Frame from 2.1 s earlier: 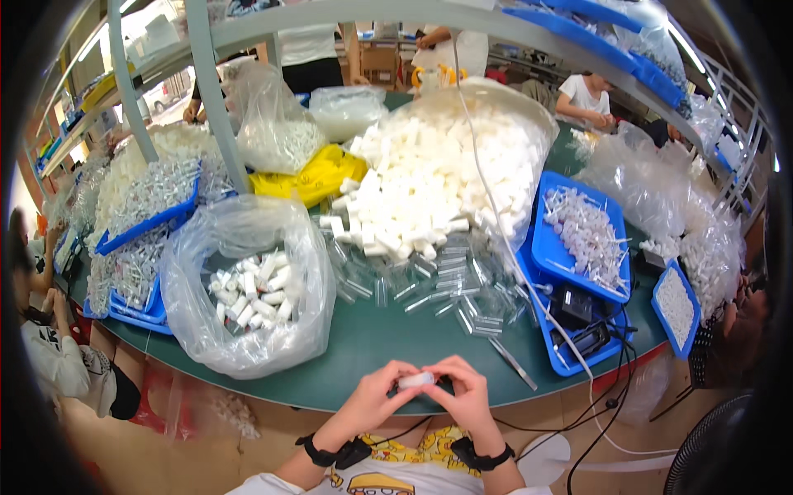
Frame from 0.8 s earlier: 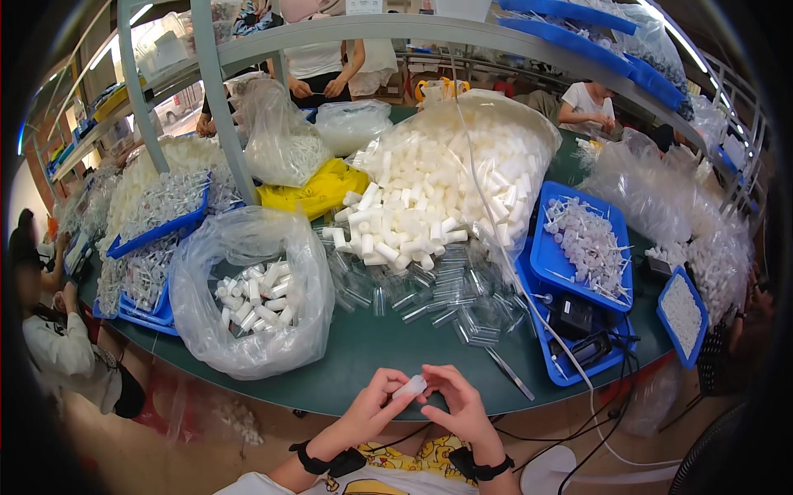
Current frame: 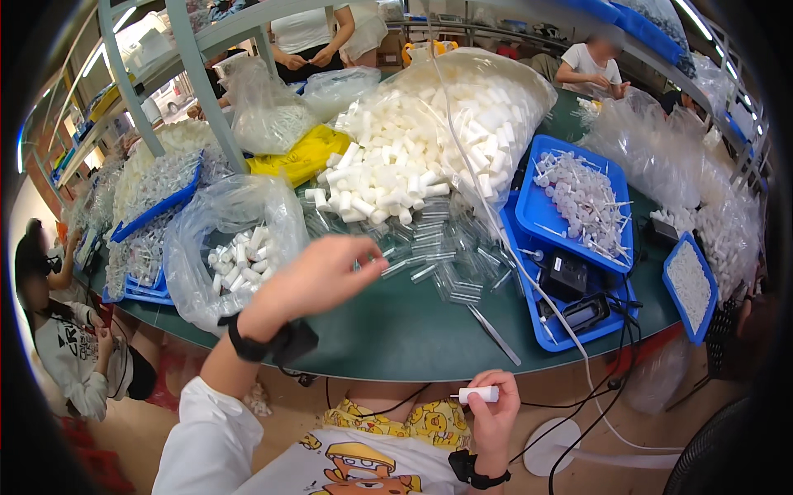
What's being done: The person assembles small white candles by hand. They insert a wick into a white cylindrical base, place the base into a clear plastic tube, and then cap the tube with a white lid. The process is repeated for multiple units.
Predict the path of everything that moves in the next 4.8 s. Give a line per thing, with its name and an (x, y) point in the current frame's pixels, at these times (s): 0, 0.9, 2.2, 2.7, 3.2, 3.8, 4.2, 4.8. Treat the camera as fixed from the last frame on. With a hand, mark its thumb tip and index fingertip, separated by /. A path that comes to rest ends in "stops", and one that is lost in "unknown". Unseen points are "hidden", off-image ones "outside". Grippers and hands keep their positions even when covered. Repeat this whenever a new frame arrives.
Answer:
white cylindrical candle base with wick: (478, 395) (494, 397) (370, 399) (373, 401) (366, 405) (362, 414) (362, 412) (373, 419)
left hand: (383, 267)/(376, 259) (379, 215)/(376, 200) (351, 409)/(356, 383) (362, 415)/(366, 390) (357, 426)/(364, 399) (363, 429)/(366, 404) (362, 427)/(365, 403) (373, 437)/(379, 407)
right hand: (464, 395)/(480, 383) (477, 403)/(489, 385) (365, 405)/(356, 385) (358, 412)/(361, 391) (372, 421)/(374, 398) (368, 421)/(368, 406) (371, 424)/(368, 408) (378, 427)/(380, 409)

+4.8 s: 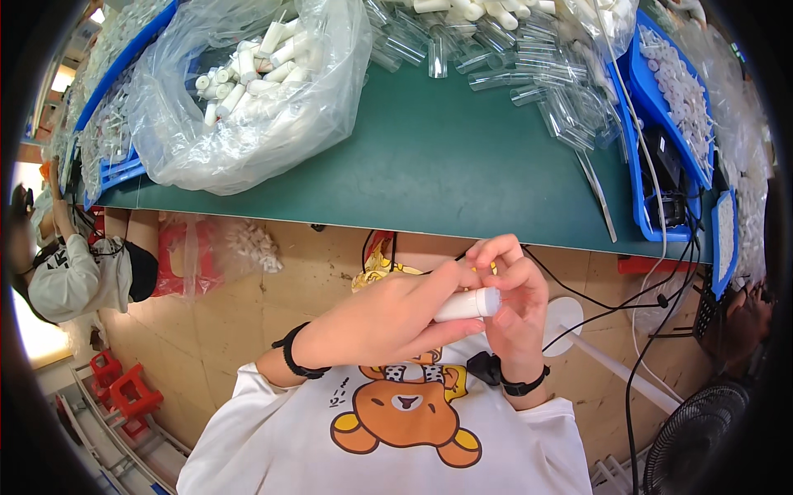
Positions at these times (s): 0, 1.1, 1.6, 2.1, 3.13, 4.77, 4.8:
white cylindrical candle base with wick: (468, 304) (453, 273) (445, 278) (449, 258) (457, 288) (528, 210) (532, 206)
left hand: (469, 332)/(478, 285) (454, 248)/(451, 296) (456, 245)/(436, 298) (462, 249)/(432, 298) (467, 259)/(488, 291) (539, 186)/(531, 238) (545, 175)/(536, 231)
right hand: (482, 320)/(488, 292) (530, 258)/(490, 229) (513, 256)/(479, 235) (506, 260)/(472, 248) (480, 267)/(431, 254) (583, 215)/(511, 165) (588, 205)/(511, 155)

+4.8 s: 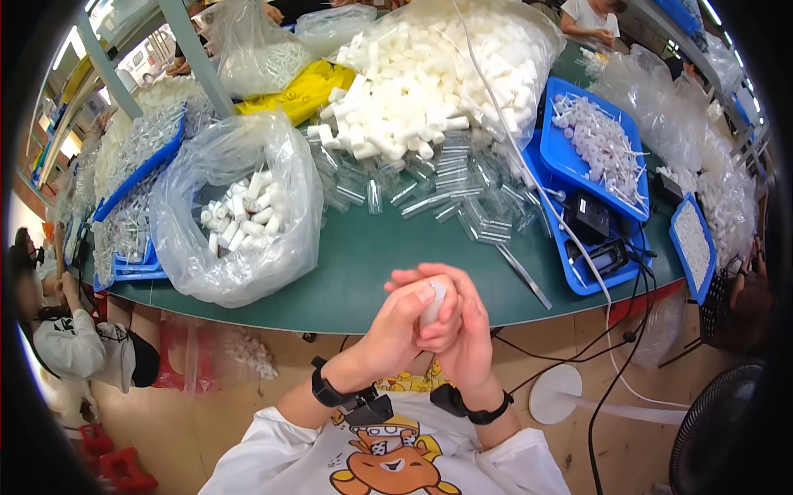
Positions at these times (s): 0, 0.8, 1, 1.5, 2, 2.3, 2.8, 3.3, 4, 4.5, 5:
white cylindrical candle base with wick: (432, 301) (434, 320) (434, 327) (428, 317) (430, 330) (435, 327) (427, 345) (391, 329) (267, 219) (242, 176) (242, 176)
left hand: (430, 280)/(440, 316) (422, 276)/(436, 312) (436, 290)/(447, 323) (418, 281)/(440, 323) (420, 299)/(440, 318) (426, 311)/(454, 321) (431, 362)/(432, 322) (383, 291)/(400, 331) (218, 213)/(272, 197) (382, 249)/(379, 228) (417, 271)/(405, 227)
right hand: (473, 291)/(421, 268) (451, 286)/(399, 293) (452, 298)/(406, 300) (455, 280)/(404, 285) (451, 303)/(402, 305) (477, 304)/(424, 285) (420, 379)/(452, 321) (455, 399)/(482, 333) (439, 302)/(449, 284) (437, 307)/(445, 288) (412, 188)/(419, 173)

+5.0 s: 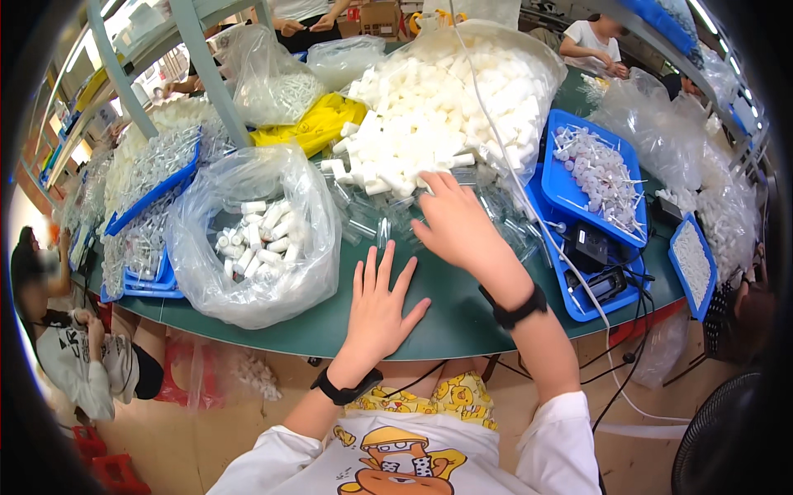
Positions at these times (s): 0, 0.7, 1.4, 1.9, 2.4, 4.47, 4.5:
white cylindrical candle base: hidden (404, 275) (413, 298) (414, 308) (426, 306) (441, 319) (440, 319)
wick insert with translucent cap: hidden hidden hidden (624, 187) (479, 310) (450, 302) (450, 302)
left hand: (424, 301)/(413, 260) (394, 286)/(406, 267) (407, 293)/(414, 284) (415, 309)/(417, 293) (427, 307)/(417, 294) (439, 313)/(433, 309) (439, 313)/(433, 309)
right hand: (420, 223)/(426, 208) (406, 322)/(415, 285) (618, 203)/(623, 193) (617, 184)/(624, 175) (483, 315)/(472, 292) (439, 307)/(451, 295) (438, 307)/(451, 295)

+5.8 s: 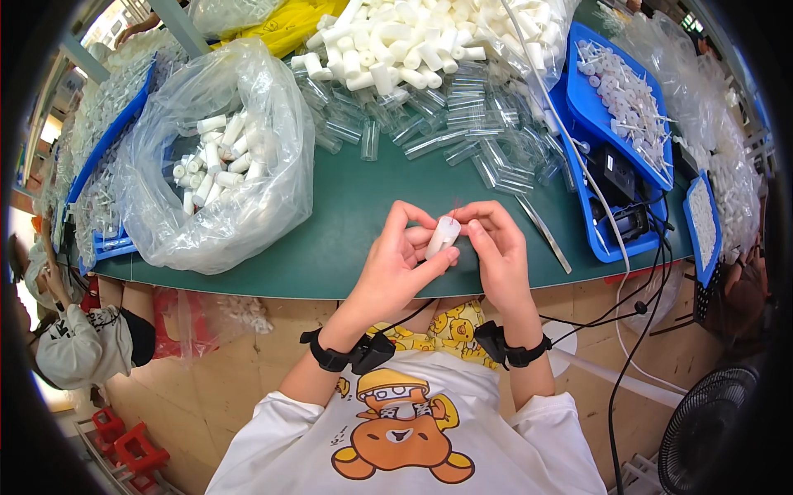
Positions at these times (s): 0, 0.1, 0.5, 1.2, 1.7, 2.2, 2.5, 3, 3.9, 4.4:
white cylindrical candle base: (441, 239) (442, 238) (444, 234) (448, 240) (458, 248) (494, 253) (484, 267) (481, 290) (479, 290) (452, 285)
wick insert with translucent cap: (450, 225) (451, 225) (458, 225) (461, 235) (475, 247) (517, 255) (508, 272) (506, 294) (510, 297) (480, 295)
clear plastic tube: (369, 141) (369, 141) (369, 141) (369, 141) (369, 141) (369, 141) (373, 152) (378, 206) (418, 292) (424, 289)
left hand: (452, 253)/(430, 227) (452, 252)/(435, 228) (446, 246)/(452, 224) (441, 245)/(455, 236) (448, 252)/(454, 238) (404, 195)/(387, 154) (400, 196)/(383, 169) (383, 223)/(369, 194) (421, 307)/(431, 272) (439, 306)/(445, 267)
right hand: (465, 227)/(458, 212) (467, 223)/(454, 206) (465, 235)/(451, 208) (453, 251)/(452, 222) (450, 261)/(457, 231) (496, 271)/(506, 237) (484, 288)/(495, 253) (485, 301)/(494, 279) (482, 302)/(495, 283) (464, 296)/(467, 280)

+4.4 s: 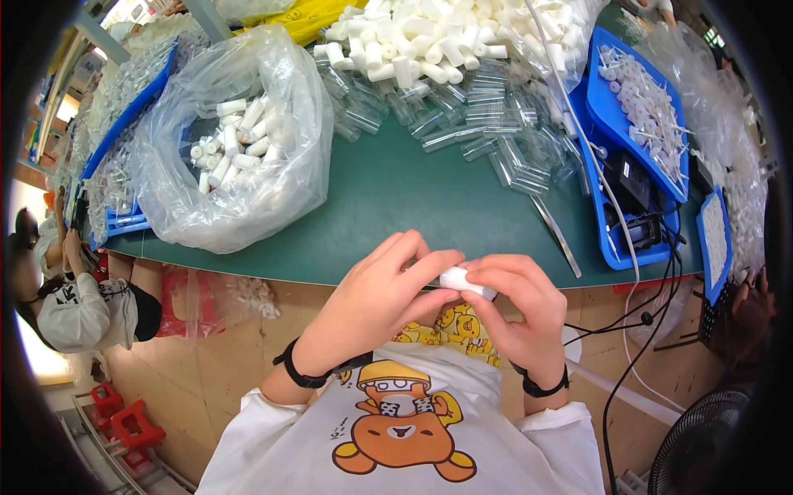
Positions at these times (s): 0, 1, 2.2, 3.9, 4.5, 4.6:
white cylindrical candle base: (461, 280) (456, 284) (454, 312) (460, 338) (449, 324) (447, 327)
wick insert with translucent cap: (488, 291) (480, 286) (468, 311) (481, 335) (475, 316) (477, 320)
left hand: (447, 300)/(455, 261) (440, 297)/(445, 271) (453, 326)/(446, 300) (461, 359)/(471, 319) (461, 339)/(469, 320) (455, 335)/(457, 329)
right hand: (472, 291)/(476, 274) (467, 296)/(475, 268) (449, 329)/(459, 293) (485, 341)/(497, 338) (484, 338)/(486, 312) (486, 339)/(485, 314)

